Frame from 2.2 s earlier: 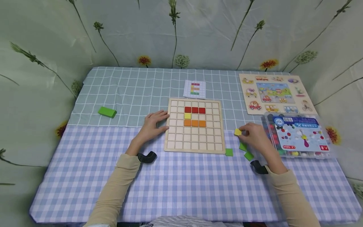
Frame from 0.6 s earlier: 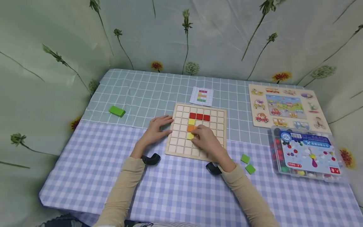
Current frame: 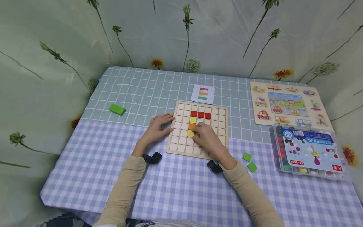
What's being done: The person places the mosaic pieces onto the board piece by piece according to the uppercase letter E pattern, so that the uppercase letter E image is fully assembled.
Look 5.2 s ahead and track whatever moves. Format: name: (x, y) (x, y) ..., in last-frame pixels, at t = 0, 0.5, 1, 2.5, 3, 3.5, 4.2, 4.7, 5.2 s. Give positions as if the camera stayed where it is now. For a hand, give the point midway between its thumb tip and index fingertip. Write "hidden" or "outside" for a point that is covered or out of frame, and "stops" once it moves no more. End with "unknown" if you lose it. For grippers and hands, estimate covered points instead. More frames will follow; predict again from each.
green square mosaic tile: (247, 156) (247, 156) hidden (243, 153) (222, 146) (204, 143) (192, 142) (190, 140) (190, 140)
right hand: (190, 135) (201, 136) (229, 142) (242, 154) (221, 147) (202, 144) (190, 143) (187, 141) (188, 140)

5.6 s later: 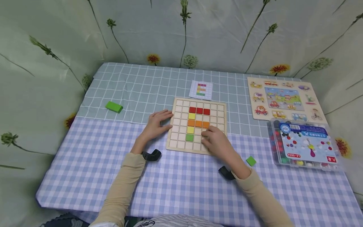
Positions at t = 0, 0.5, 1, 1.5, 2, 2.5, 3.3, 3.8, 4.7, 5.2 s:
green square mosaic tile: (231, 156) (231, 156) (231, 156) (231, 155) (233, 153) (221, 144) (200, 140) (197, 138) stops
right hand: (201, 138) (219, 142) (228, 146) (230, 154) (233, 154) (221, 145) (198, 141) (196, 140) (212, 142) (228, 147)

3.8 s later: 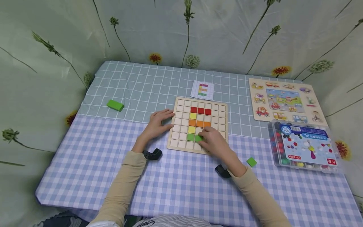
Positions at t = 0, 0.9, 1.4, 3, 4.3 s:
green square mosaic tile: (252, 162) (252, 162) hidden (252, 161) (213, 142)
right hand: (197, 140) (213, 143) (229, 147) (249, 162) (211, 143)

